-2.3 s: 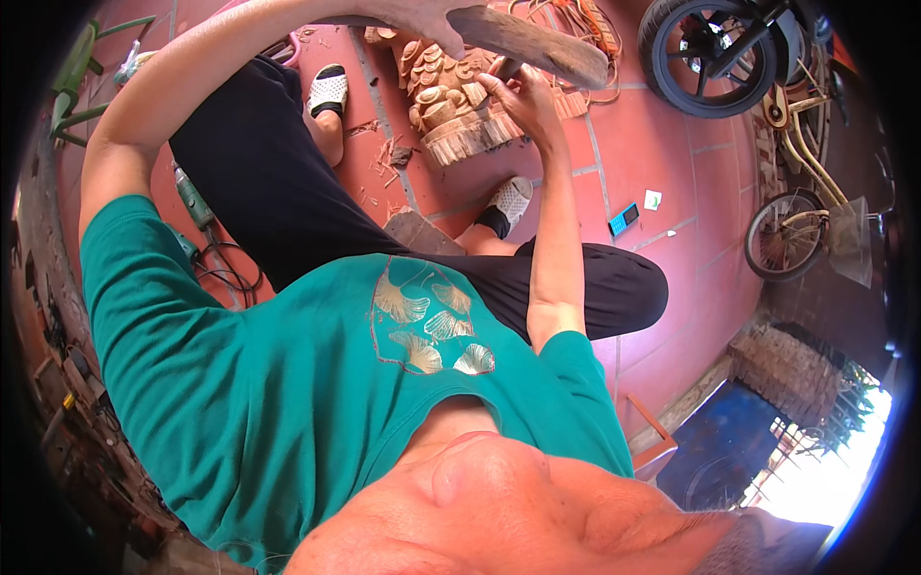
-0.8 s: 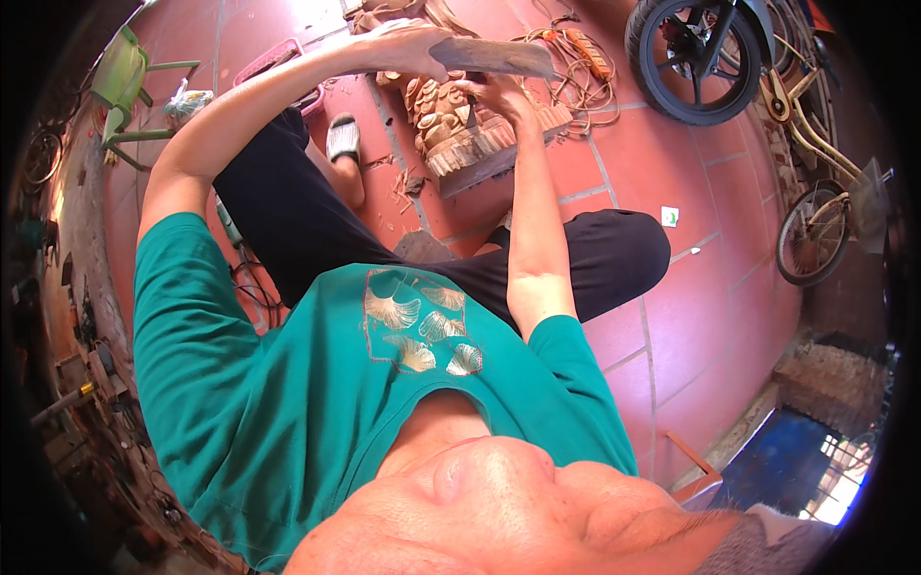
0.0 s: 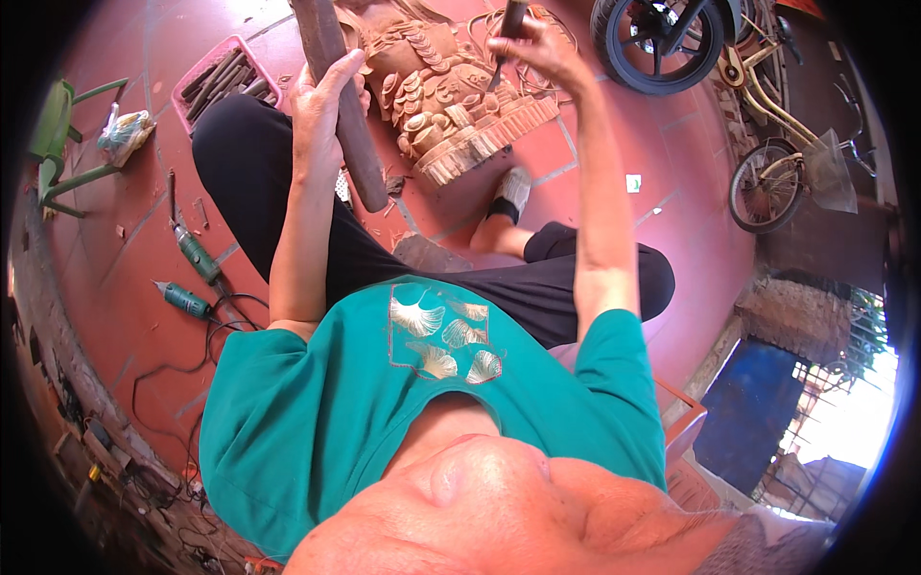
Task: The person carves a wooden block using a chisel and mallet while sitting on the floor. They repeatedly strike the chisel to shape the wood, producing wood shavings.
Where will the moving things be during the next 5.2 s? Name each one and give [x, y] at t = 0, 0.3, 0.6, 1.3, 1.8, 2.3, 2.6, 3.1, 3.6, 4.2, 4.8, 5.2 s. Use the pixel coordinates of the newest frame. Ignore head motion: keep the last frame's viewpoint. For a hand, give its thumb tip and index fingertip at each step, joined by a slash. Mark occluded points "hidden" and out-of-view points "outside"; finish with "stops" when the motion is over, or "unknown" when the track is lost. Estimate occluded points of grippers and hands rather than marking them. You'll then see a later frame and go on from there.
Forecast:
long wooden mallet stick: [335, 79] [346, 93] [332, 85] [371, 61] outside [406, 27] [411, 17] [398, 16] [403, 17] [363, 1] outside [375, 1]
dark-handled carving chisel: [508, 34] [496, 20] [469, 24] [463, 30] [459, 33] [460, 36] [453, 34] [467, 31] [460, 33] [486, 12] [445, 21] [438, 21]
left hand: [357, 51]/[354, 54] [368, 63]/[361, 64] [359, 74]/[348, 80] [398, 73]/[385, 58] outside [435, 46]/[409, 20] [443, 31]/[415, 7] [438, 21]/[417, 2] [450, 30]/[422, 6] outside outside outside
right hand: [488, 46]/[493, 41] [474, 27]/[477, 22] [453, 33]/[455, 28] [449, 35]/[447, 32] [445, 41]/[448, 36] [446, 43]/[447, 40] [439, 41]/[444, 35] [454, 37]/[452, 35] [449, 39]/[450, 37] [475, 12]/[471, 16] [432, 25]/[433, 26] [424, 28]/[427, 23]

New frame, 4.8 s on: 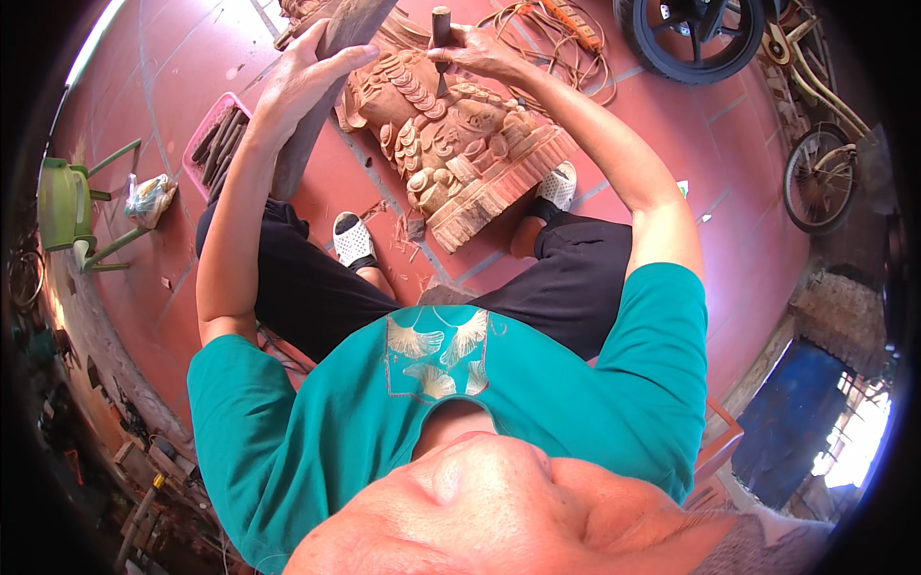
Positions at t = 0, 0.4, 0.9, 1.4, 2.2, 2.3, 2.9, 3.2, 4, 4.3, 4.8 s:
long wooden mallet stick: [328, 65] [336, 62] [345, 55] [344, 60] [366, 62] [362, 60] [357, 52] [356, 51] [383, 54] [370, 40] [375, 39]
dark-handled carving chisel: [442, 46] [433, 47] [426, 46] [440, 42] [442, 45] [448, 38] [460, 30] [462, 31] [446, 34] [460, 34] [438, 36]
left hand: [379, 46]/[357, 41] [378, 49]/[355, 36] [388, 51]/[352, 48] [386, 52]/[363, 44] [396, 76]/[363, 57] [395, 71]/[362, 47] [403, 45]/[371, 29] [405, 41]/[371, 23] [415, 51]/[400, 28] [409, 22]/outside [416, 19]/outside
right hand: [426, 56]/[430, 53] [417, 61]/[422, 51] [415, 61]/[422, 51] [422, 54]/[432, 46] [422, 54]/[432, 52] [429, 44]/[438, 44] [445, 33]/[449, 38] [450, 33]/[453, 39] [431, 38]/[442, 40] [447, 34]/[451, 42] [421, 43]/[428, 34]

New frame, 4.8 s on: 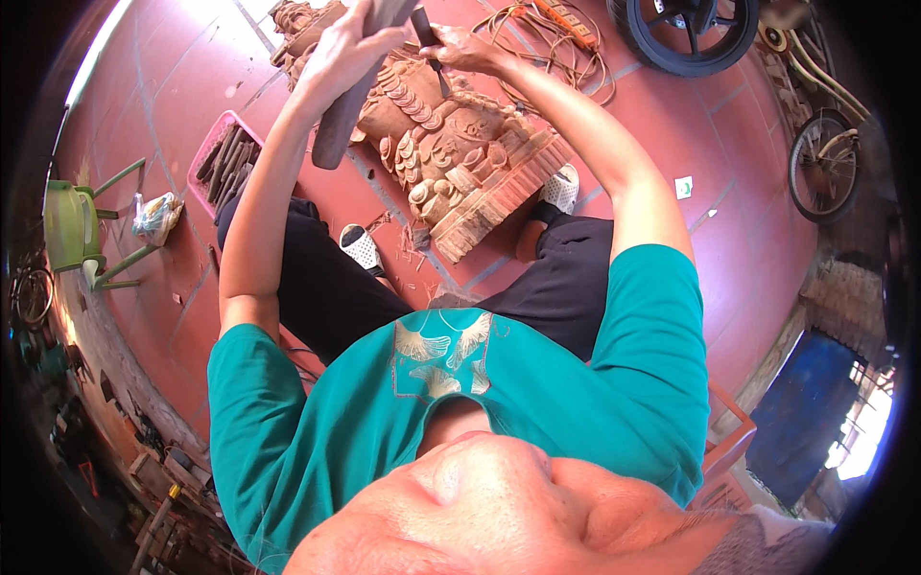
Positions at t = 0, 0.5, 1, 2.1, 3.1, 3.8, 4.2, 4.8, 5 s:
long wooden mallet stick: [366, 55] [352, 55] [353, 52] [374, 59] [387, 63] [383, 57] [391, 60] [376, 51] [381, 51]
dark-handled carving chisel: [430, 45] [426, 47] [454, 36] [456, 47] [469, 35] [451, 41] [472, 32] [457, 33] [447, 32]
left hand: [404, 32]/[380, 2] [382, 36]/[366, 10] [383, 28]/[377, 18] [406, 48]/outside [415, 62]/[389, 12] [418, 48]/[391, 5] [417, 60]/[392, 17] [418, 33]/outside [412, 47]/[389, 12]
right hand: [414, 53]/[421, 44] [412, 54]/[419, 43] [436, 43]/[452, 38] [436, 58]/[447, 58] [450, 41]/[452, 48] [432, 49]/[447, 51] [450, 36]/[457, 47] [440, 38]/[449, 48] [429, 41]/[442, 48]

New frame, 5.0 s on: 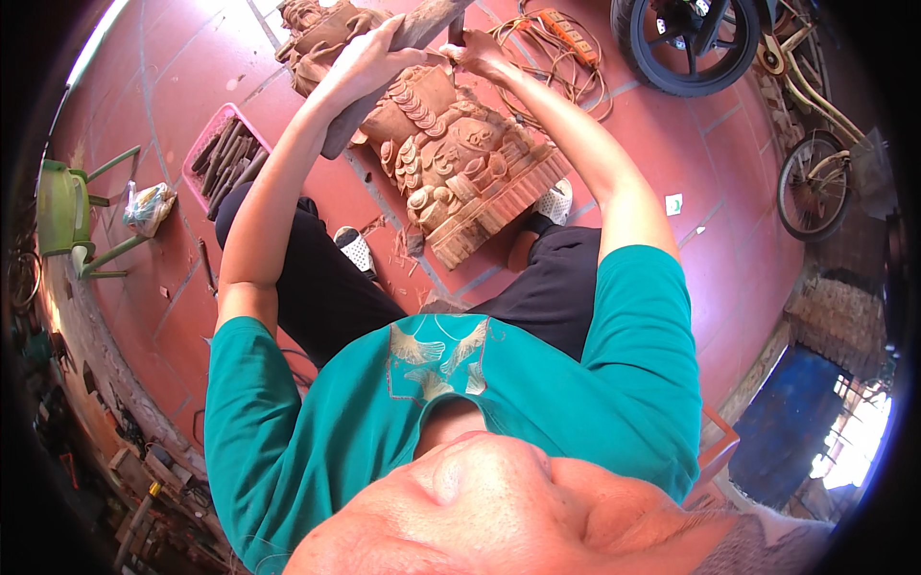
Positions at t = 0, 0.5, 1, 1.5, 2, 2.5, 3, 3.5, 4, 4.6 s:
long wooden mallet stick: [391, 55] [382, 63] [340, 65] [347, 72] [355, 72] [365, 66] [376, 68] [368, 71] [365, 69] [374, 72]
dark-handled carving chisel: [455, 40] [474, 44] [490, 37] [458, 43] [445, 44] [439, 51] [431, 57] [446, 58] [444, 57] [449, 67]
left hand: [423, 53]/[402, 16] [416, 57]/[393, 17] [371, 38]/[366, 27] [382, 50]/[367, 22] [390, 56]/[372, 25] [400, 73]/[381, 17] [398, 82]/[379, 23] [408, 77]/[390, 14] [408, 68]/[388, 5] [419, 84]/[409, 18]
right hand: [436, 49]/[448, 56] [452, 48]/[459, 54] [471, 43]/[471, 46] [438, 51]/[444, 55] [422, 53]/[433, 56] [417, 62]/[427, 63] [408, 65]/[419, 61] [423, 69]/[432, 72] [418, 71]/[429, 71] [428, 79]/[436, 80]

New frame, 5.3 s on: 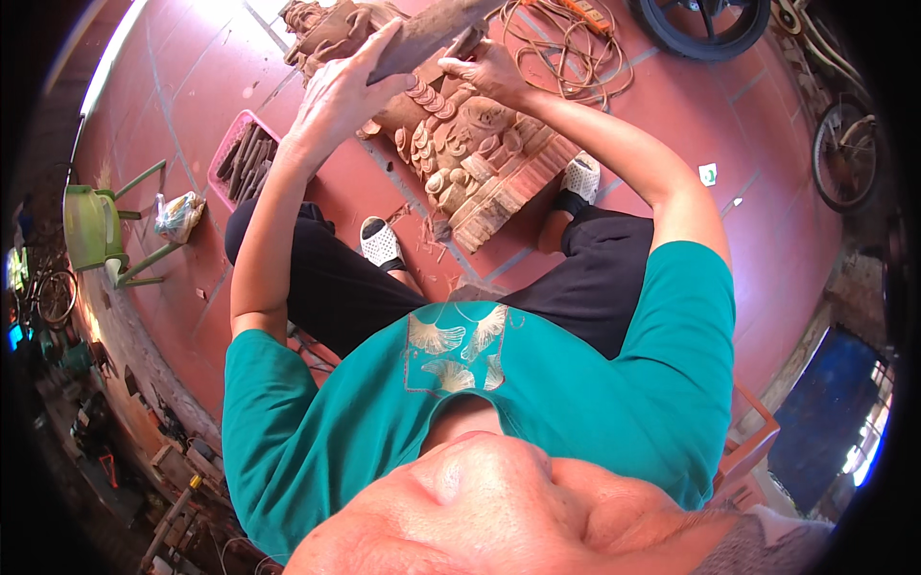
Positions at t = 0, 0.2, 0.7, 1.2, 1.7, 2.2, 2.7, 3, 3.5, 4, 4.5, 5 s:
long wooden mallet stick: [386, 60] [365, 61] [371, 59] [369, 62] [377, 62] [271, 123] [279, 164] [376, 183] [415, 176] [406, 183] [398, 172] [366, 168]
dark-handled carving chisel: [462, 49] [465, 51] [458, 54] [470, 55] [480, 50] [451, 31] [421, 29] [403, 42] [393, 35] [360, 66] [371, 74] [373, 84]
left hand: [410, 79]/[395, 19] [408, 64]/[386, 2] [418, 66]/outside [408, 71]/[393, 8] [407, 74]/[387, 15] [280, 83]/[287, 92] [277, 128]/[282, 124] [393, 167]/[382, 170] [434, 174]/[416, 174] [427, 184]/[413, 177] [422, 178]/[408, 170] [389, 167]/[375, 162]
right hand: [439, 63]/[445, 64] [445, 65]/[452, 68] [438, 68]/[449, 68] [448, 69]/[456, 72] [456, 64]/[458, 67] [429, 46]/[430, 51] [404, 60]/[405, 47] [398, 77]/[397, 59] [387, 62]/[388, 51] [371, 86]/[362, 73] [380, 90]/[368, 76] [382, 96]/[368, 82]

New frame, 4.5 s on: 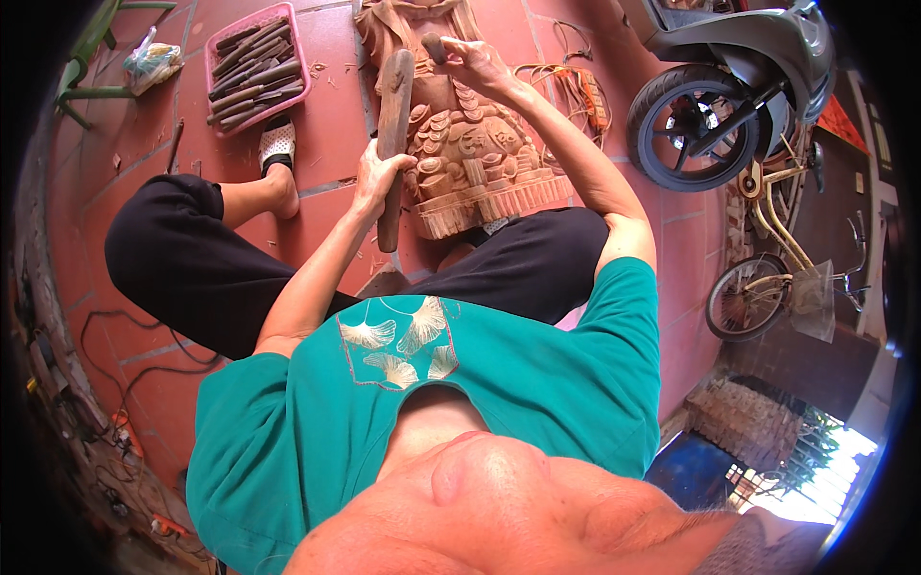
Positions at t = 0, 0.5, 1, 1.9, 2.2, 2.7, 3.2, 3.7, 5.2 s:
long wooden mallet stick: [391, 144] [388, 119] [378, 106] [393, 109] [378, 107] [389, 116] [397, 120] [390, 117] [379, 120]
dark-handled carving chisel: [436, 50] [430, 59] [429, 59] [436, 70] [434, 69] [441, 72] [443, 84] [450, 82] [473, 63]
left hand: [411, 159]/[398, 147] [412, 130]/[396, 120] [410, 113]/[388, 102] [420, 125]/[396, 109] [415, 117]/[390, 105] [419, 123]/[396, 109] [421, 135]/[396, 114] [418, 131]/[396, 115] [409, 130]/[389, 116]
right hand: [432, 67]/[431, 50] [429, 73]/[428, 55] [429, 75]/[427, 58] [433, 83]/[426, 64] [434, 83]/[431, 66] [439, 91]/[436, 71] [437, 95]/[435, 78] [443, 94]/[444, 82] [455, 75]/[463, 71]

